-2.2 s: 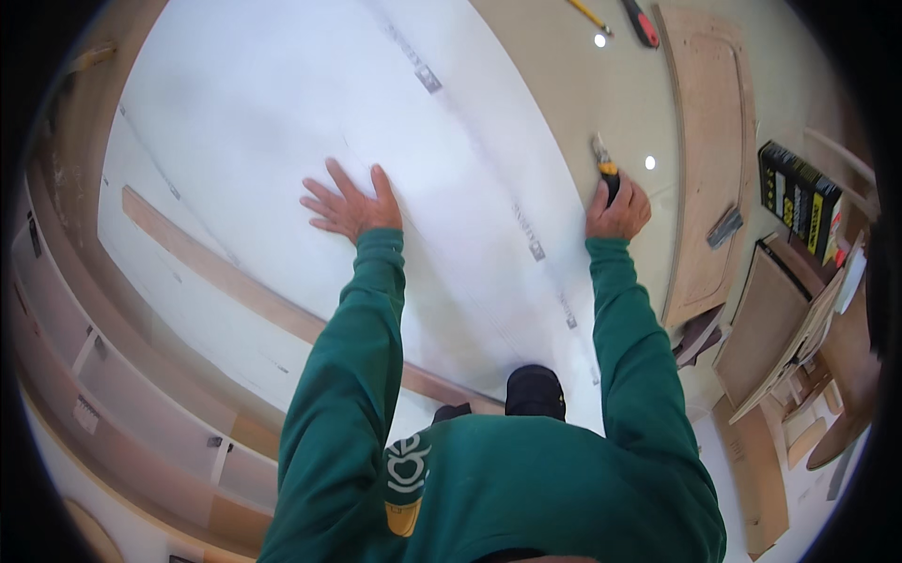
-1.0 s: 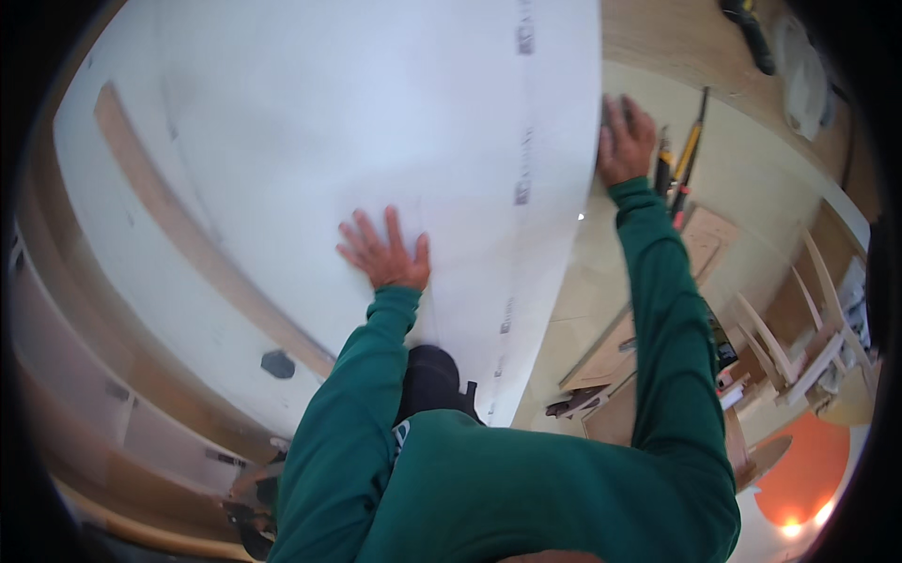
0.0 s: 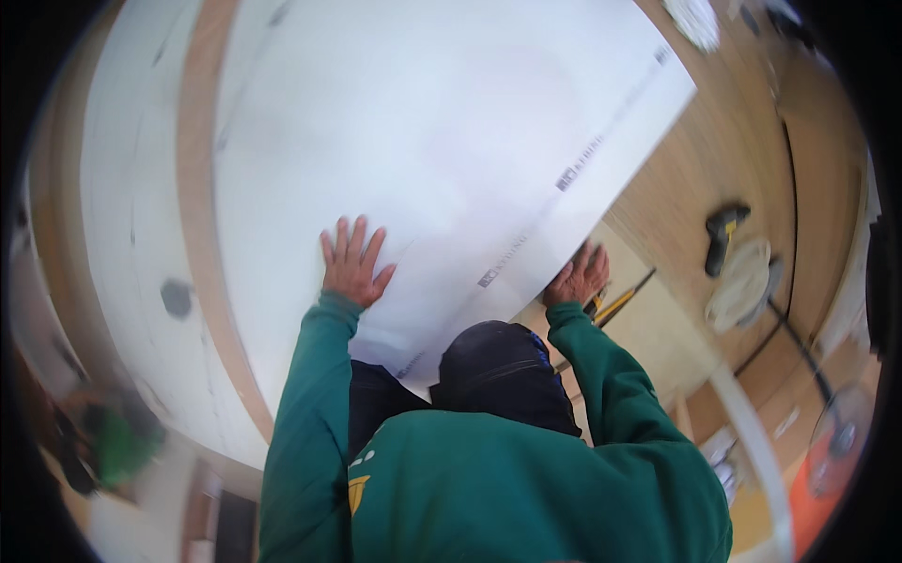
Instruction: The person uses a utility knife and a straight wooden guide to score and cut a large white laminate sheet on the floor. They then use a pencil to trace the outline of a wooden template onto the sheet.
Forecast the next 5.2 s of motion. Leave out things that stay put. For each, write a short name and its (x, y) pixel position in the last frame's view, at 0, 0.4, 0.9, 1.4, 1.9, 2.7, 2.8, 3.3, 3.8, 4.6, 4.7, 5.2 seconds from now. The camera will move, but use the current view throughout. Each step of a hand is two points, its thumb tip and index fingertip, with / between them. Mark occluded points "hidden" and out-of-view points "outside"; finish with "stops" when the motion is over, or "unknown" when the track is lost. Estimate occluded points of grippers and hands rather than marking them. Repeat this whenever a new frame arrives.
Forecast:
large white laminate sheet: (381, 169) (381, 169) (381, 169) (381, 169) (381, 169) (381, 169) (381, 169) (381, 169) (357, 279) (323, 249) (310, 239) (301, 260)
wide plywood backing strip: hidden hidden hidden hidden hidden hidden hidden hidden hidden (406, 465) (406, 465) (383, 455)
left hand: (392, 265)/(382, 229) (389, 240)/(375, 210) (314, 491)/(286, 477) outside outside outside outside outside (439, 392)/(420, 380) (339, 459)/(348, 446) (335, 461)/(341, 448) (319, 489)/(321, 484)
right hand: (568, 263)/(588, 240) (565, 247)/(587, 227) (580, 334)/(582, 328) (581, 348)/(582, 346) (585, 368)/(585, 367) (595, 382)/(595, 380) (605, 371)/(604, 370) (551, 286)/(550, 275) (544, 341)/(519, 329) (433, 252)/(434, 230) (406, 256)/(407, 233) (388, 249)/(382, 225)

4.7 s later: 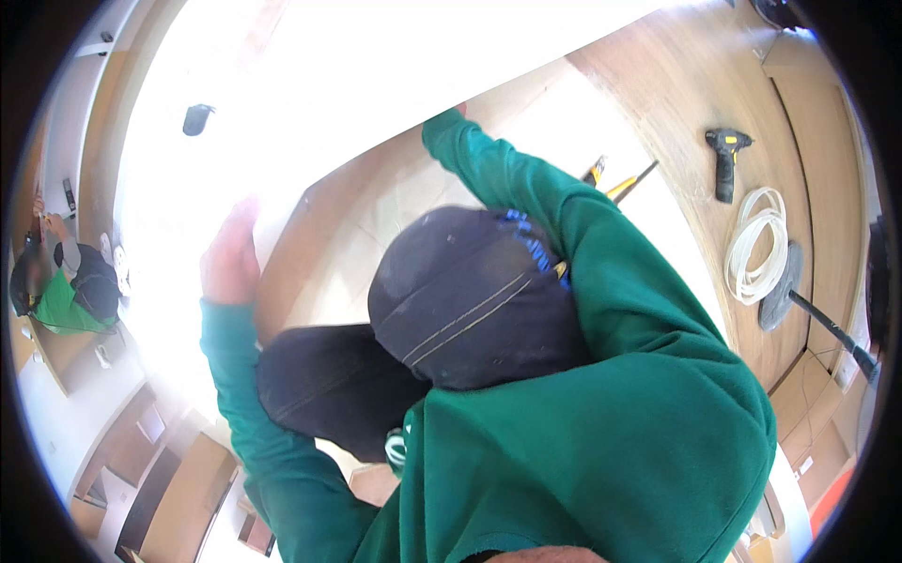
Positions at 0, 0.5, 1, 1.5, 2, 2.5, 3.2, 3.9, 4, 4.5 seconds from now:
large white laminate sheet: (331, 77) (305, 83) (339, 46) (368, 29) (378, 32) (340, 60) (380, 40) (335, 71) (327, 81) (395, 41)
wide plywood backing strip: (310, 225) (292, 211) (312, 188) (436, 137) (425, 153) (381, 159) (469, 153) (387, 146) (376, 151) outside
left hand: (239, 230)/(254, 197) (199, 214)/(207, 179) (221, 215)/(233, 186) (212, 200)/(219, 170) (246, 230)/(261, 200) (190, 204)/(201, 172) (276, 253)/(294, 218) (188, 221)/(191, 200) (188, 218)/(190, 197) (271, 274)/(278, 231)
right hand: (406, 106)/(412, 94) (392, 102)/(393, 85) (403, 140)/(402, 108) (554, 121)/(555, 80) (477, 172)/(470, 119) (499, 104)/(508, 63) (457, 112)/(465, 84) (518, 39)/(536, 25) (513, 46)/(529, 31) (505, 65)/(518, 51)

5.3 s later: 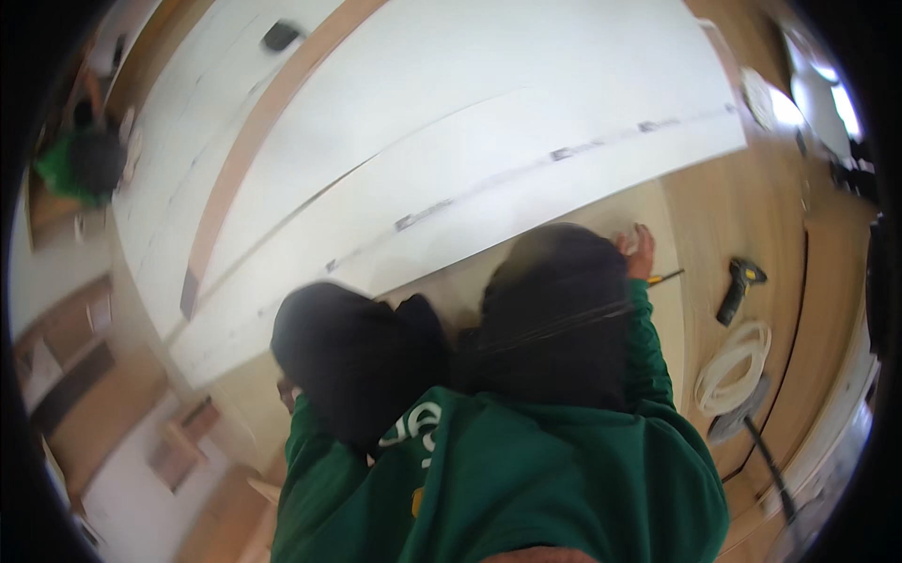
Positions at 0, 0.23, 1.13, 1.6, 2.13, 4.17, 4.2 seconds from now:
yellow and black utility knife: (616, 281) (616, 281) (616, 281) (616, 281) (641, 281) hidden hidden
large white laminate sheet: (409, 127) (364, 148) (388, 133) (451, 63) stops
left hand: (367, 326)/(347, 288) (366, 283)/(333, 257) (328, 253)/(313, 240) (330, 137)/(314, 110) (316, 216)/(309, 197) outside outside
right hand: (621, 232)/(636, 221) (623, 226)/(638, 213) (640, 290)/(652, 289) (625, 291)/(638, 299) (615, 274)/(623, 281) (531, 47)/(554, 37) (535, 47)/(554, 37)

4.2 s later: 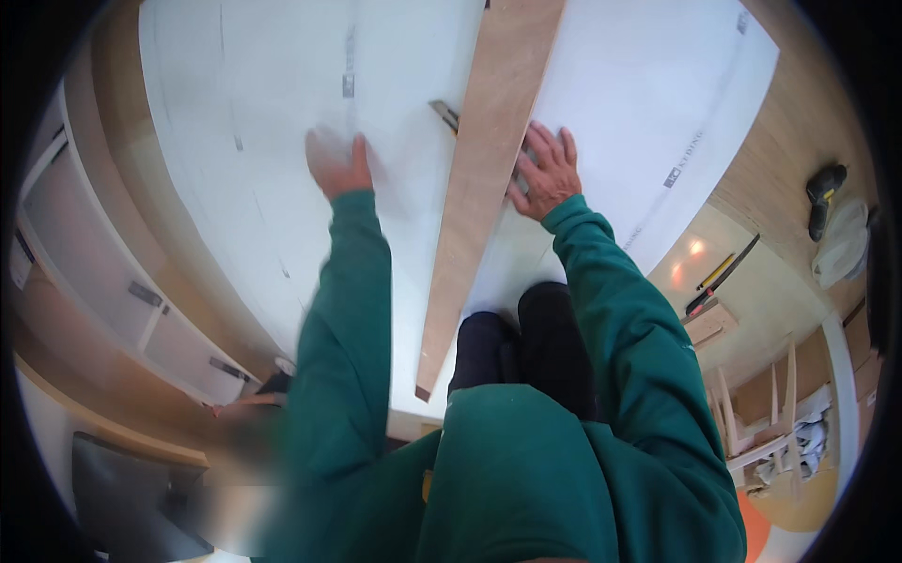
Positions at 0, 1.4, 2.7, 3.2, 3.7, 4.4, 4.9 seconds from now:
long wooden guide with dark tip: (488, 148) (497, 105) (559, 177) (522, 181) (524, 217) (525, 227) (537, 186)
black and yellow tape measure: (454, 124) (454, 124) (511, 154) (437, 201) stops
left hand: (366, 147)/(323, 139) (357, 128)/(316, 124) (487, 156)/(516, 140) (489, 140)/(494, 100) (555, 104)/(556, 52) (554, 112)/(559, 56) (547, 117)/(554, 65)
right hand: (511, 180)/(510, 147) (457, 264)/(511, 271) (506, 306)/(546, 311) (470, 318)/(507, 321) stops

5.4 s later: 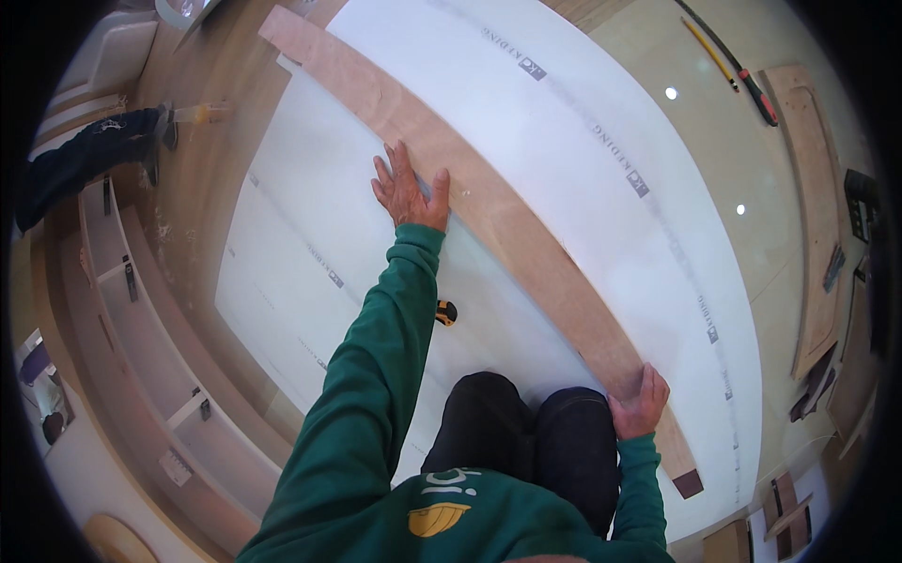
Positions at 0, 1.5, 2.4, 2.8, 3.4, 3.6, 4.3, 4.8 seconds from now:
yellow and black utility knife: hidden hidden (699, 122) (687, 91) (700, 100) (617, 49) (355, 42) (349, 39)
long wooden guide with dark tip: (507, 225) (530, 252) (497, 219) (485, 209) (447, 167) stops
left hand: (445, 174)/(399, 146) (440, 171)/(394, 145) (449, 181)/(397, 146) (420, 159)/(377, 142) (352, 71)/(330, 73) (355, 70)/(336, 72) stops
right hand: (616, 397)/(649, 364) (603, 394)/(636, 362) (689, 141)/(708, 127) (679, 114)/(702, 103) (694, 112)/(719, 112) (592, 68)/(611, 59) (359, 52)/(376, 47) (357, 52)/(371, 45)

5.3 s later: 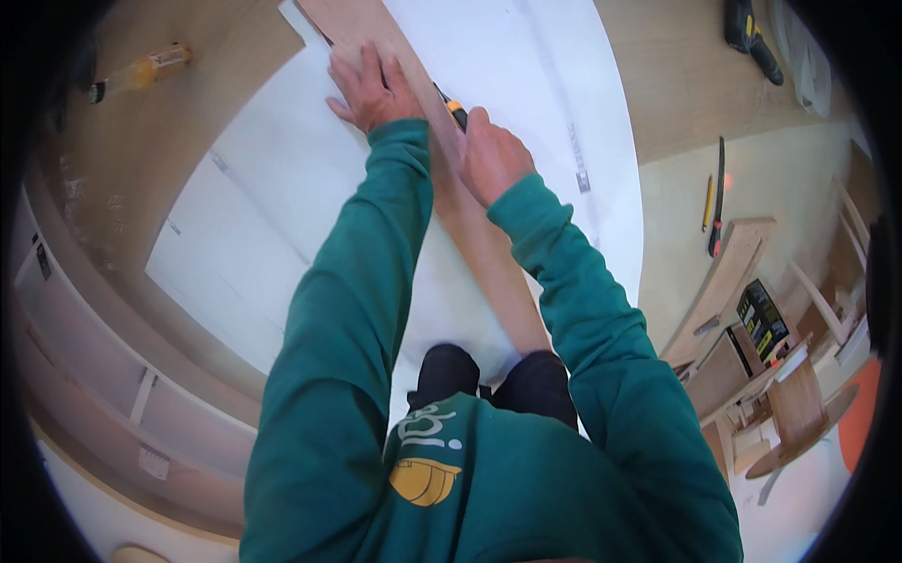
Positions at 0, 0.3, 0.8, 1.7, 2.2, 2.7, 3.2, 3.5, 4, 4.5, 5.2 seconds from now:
yellow and black utility knife: (455, 110) (511, 233) (533, 301) (554, 285) (405, 19) (480, 160) (525, 269) (543, 320) (454, 56) (404, 17) (535, 291)
left hand: (395, 60)/(372, 44) (395, 55)/(369, 42) (387, 52)/(364, 39) (389, 58)/(364, 42) (394, 63)/(371, 46) (390, 55)/(366, 41) (380, 48)/(357, 34) (380, 47)/(357, 34) (393, 61)/(371, 45) (395, 61)/(374, 43) (380, 46)/(358, 31)
right hand: (462, 138)/(480, 139) (511, 253)/(525, 253) (531, 316)/(543, 317) (546, 302)/(556, 302) (410, 45)/(430, 45) (430, 77)/(446, 72) (524, 287)/(536, 287) (541, 335)/(551, 335) (456, 85)/(473, 87) (412, 47)/(429, 38) (535, 309)/(545, 307)

